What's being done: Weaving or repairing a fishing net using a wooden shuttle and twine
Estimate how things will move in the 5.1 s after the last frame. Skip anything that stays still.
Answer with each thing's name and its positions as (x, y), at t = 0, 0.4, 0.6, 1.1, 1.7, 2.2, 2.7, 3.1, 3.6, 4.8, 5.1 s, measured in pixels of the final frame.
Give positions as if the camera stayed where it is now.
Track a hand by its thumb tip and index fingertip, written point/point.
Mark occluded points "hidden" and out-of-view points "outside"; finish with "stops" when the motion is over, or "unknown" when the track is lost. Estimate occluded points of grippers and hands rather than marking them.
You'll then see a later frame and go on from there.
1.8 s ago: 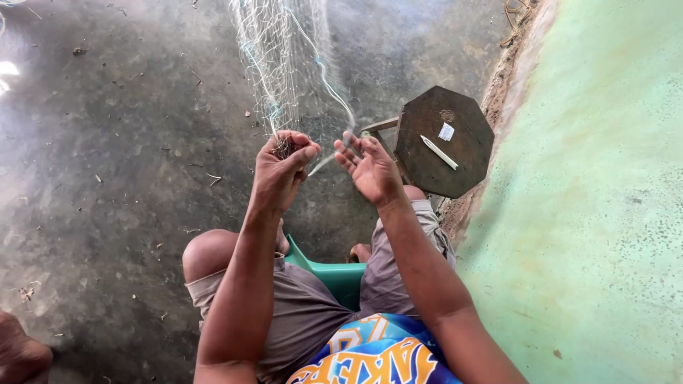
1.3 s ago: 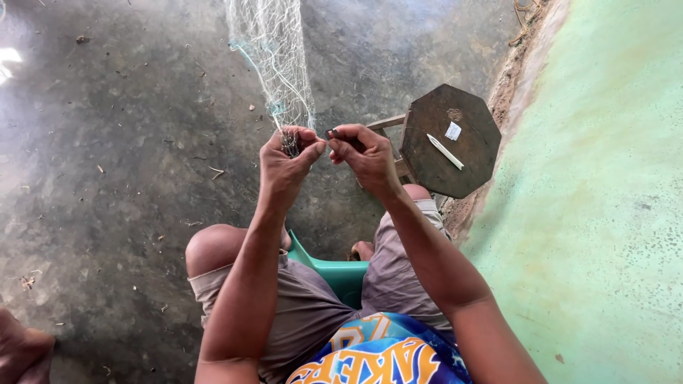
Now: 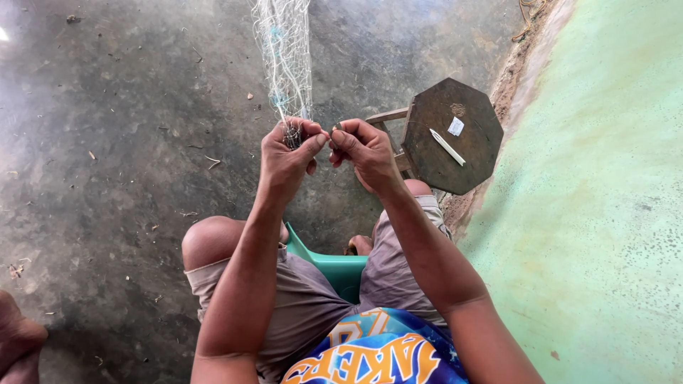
white fishing net: (286, 66) (284, 68) (280, 68) (278, 64) (309, 71) (320, 71) (315, 71) (302, 68) (288, 62) (292, 66) (292, 67)
metal razor blade: (336, 129) (334, 130) (332, 130) hidden hidden hidden hidden hidden (362, 132) (347, 140) (347, 139)
left hand: (325, 136)/(315, 131) (325, 135)/(315, 133) (326, 136)/(317, 134) (309, 138)/(304, 134) (300, 131)/(294, 129) (335, 152)/(323, 140) (330, 143)/(314, 135) (336, 149)/(319, 138) (327, 141)/(315, 136) (342, 141)/(322, 141) (341, 142)/(320, 142)
right hand: (336, 132)/(334, 134) (335, 133)/(332, 135) (335, 133)/(332, 136) (364, 129)/(358, 129) (398, 137)/(392, 137) (407, 144)/(404, 144) (401, 141)/(396, 141) (372, 130)/(366, 130) (363, 136)/(361, 135) (343, 148)/(346, 141) (346, 143)/(346, 143)

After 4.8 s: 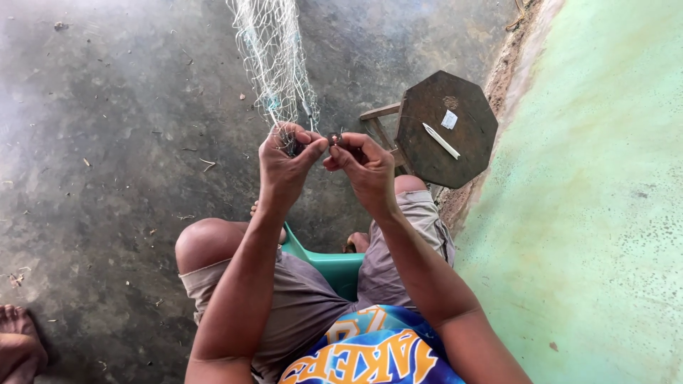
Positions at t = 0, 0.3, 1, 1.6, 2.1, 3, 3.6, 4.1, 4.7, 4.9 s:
white fishing net: (275, 66) (274, 67) (276, 71) (274, 71) (259, 65) (299, 75) (292, 72) (281, 73) stops
left hand: (330, 140)/(309, 141) (328, 141)/(307, 141) (326, 145)/(306, 141) (324, 145)/(305, 142) (293, 145)/(279, 143) (315, 152)/(315, 147) (315, 149)/(321, 151) (321, 153)/(318, 153) stops
right hand: (331, 147)/(334, 140) (333, 142)/(334, 142) (340, 137)/(336, 140) (336, 147)/(333, 149) (330, 139)/(325, 142) (378, 136)/(374, 137) (360, 128)/(354, 130) (351, 136)/(351, 135) (328, 156)/(329, 147) (325, 156)/(326, 146)

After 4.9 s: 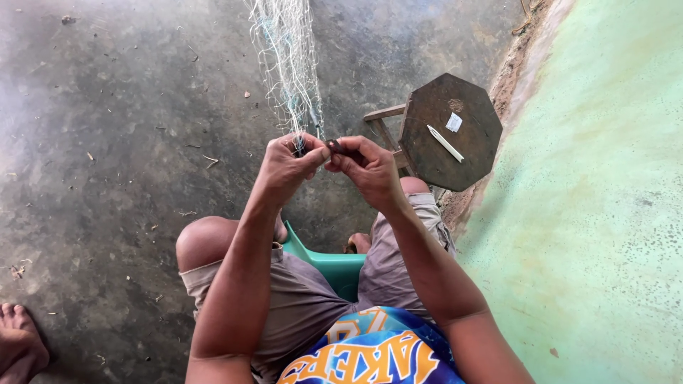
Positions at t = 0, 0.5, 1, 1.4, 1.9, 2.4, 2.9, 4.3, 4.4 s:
white fishing net: (288, 73) (288, 73) (290, 74) (288, 75) (291, 76) (292, 78) (282, 70) (308, 56) (303, 53)
metal razor blade: (333, 145) (335, 143) (338, 140) (338, 141) (337, 142) (334, 147) hidden (374, 167) (377, 164)
left hand: (330, 151)/(323, 152) (329, 153)/(325, 150) (328, 152)/(325, 147) (328, 153)/(324, 148) (328, 154)/(324, 148) (329, 154)/(325, 149) (318, 151)/(317, 144) (268, 115)/(271, 108) (260, 112)/(262, 105)
right hand: (329, 156)/(330, 146) (334, 149)/(332, 145) (337, 144)/(334, 145) (338, 147)/(335, 146) (338, 148)/(335, 147) (337, 153)/(333, 155) (363, 140)/(355, 141) (405, 156)/(401, 157) (408, 156)/(403, 156)

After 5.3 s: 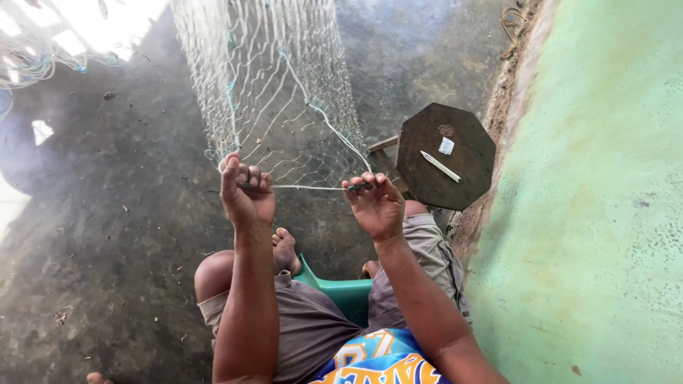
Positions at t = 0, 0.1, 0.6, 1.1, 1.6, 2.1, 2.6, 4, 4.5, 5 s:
white fishing net: (275, 94) (272, 94) (275, 85) (275, 86) (276, 88) (285, 94) (281, 89) (226, 80) (219, 87) (206, 84)
metal razor blade: (360, 187) (362, 188) (373, 181) (375, 182) (370, 193) (367, 202) (370, 202) (294, 141) (291, 140) (419, 170)
left hand: (233, 160)/(233, 157) (232, 159)/(231, 156) (242, 159)/(242, 155) (280, 151)/(257, 133) (278, 140)/(264, 124) (288, 138)/(275, 121) (291, 139)/(286, 134) (283, 146)/(258, 144) (272, 144)/(248, 149) (243, 141)/(230, 155)
right hand: (386, 180)/(381, 181) (388, 180)/(383, 182) (395, 170)/(391, 171) (400, 171)/(394, 173) (398, 181)/(392, 183) (399, 189)/(392, 193) (400, 187)/(395, 191) (294, 146)/(293, 146) (292, 147)/(291, 144) (421, 170)/(417, 170)

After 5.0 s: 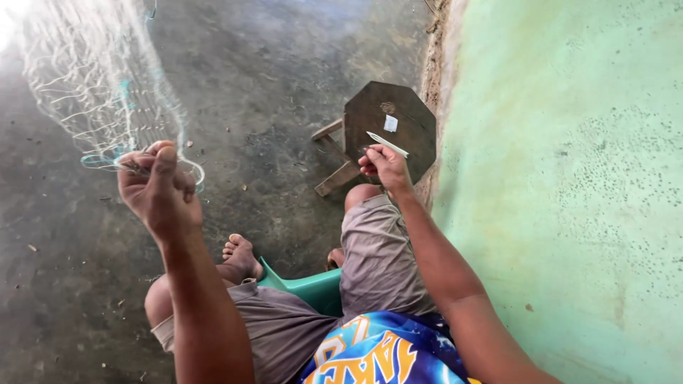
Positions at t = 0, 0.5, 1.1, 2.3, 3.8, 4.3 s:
white fishing net: (101, 85) (144, 84) (148, 78) (130, 79) (206, 30) (210, 22)
pale wooden net shuttle: (387, 144) (387, 144) (387, 144) (387, 144) (359, 125) (319, 116)
metal razor blade: (367, 151) (401, 153) (401, 153) (407, 142) (395, 137) (395, 137)
left hand: (167, 148)/(152, 166) (175, 145)/(161, 164) (175, 143)/(164, 160) (168, 137)/(155, 152) (273, 138)/(258, 130) (297, 131)/(279, 122)
right hand: (369, 151)/(365, 151) (422, 166)/(418, 165) (374, 158)/(375, 144) (412, 140)/(422, 135) (354, 127)/(350, 115) (316, 121)/(313, 110)

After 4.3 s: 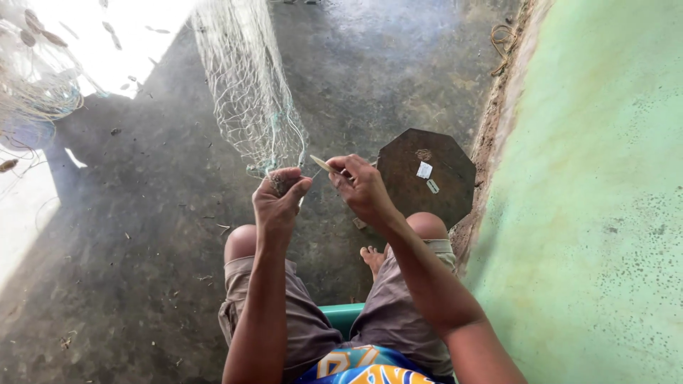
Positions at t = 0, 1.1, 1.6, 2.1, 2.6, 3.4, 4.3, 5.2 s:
white fishing net: (248, 94) (231, 109) (263, 100) (264, 104) (257, 106) (247, 115) (194, 112) (203, 124)
pale wooden net shuttle: (332, 171) (319, 190) (354, 179) (352, 173) (342, 176) (331, 172) (255, 184) (228, 136)
left hand: (309, 182)/(296, 172) (261, 196)/(272, 188) (247, 164)/(249, 164) (246, 157)/(249, 161) (233, 154)/(240, 155) (242, 168)/(242, 166) (215, 182)/(218, 184) (231, 180)/(230, 179)
right hand: (329, 174)/(327, 165) (317, 178)/(313, 180) (362, 167)/(356, 166) (359, 162)/(353, 159) (349, 166)/(342, 162) (336, 162)/(327, 158) (247, 185)/(248, 182) (224, 133)/(224, 130)

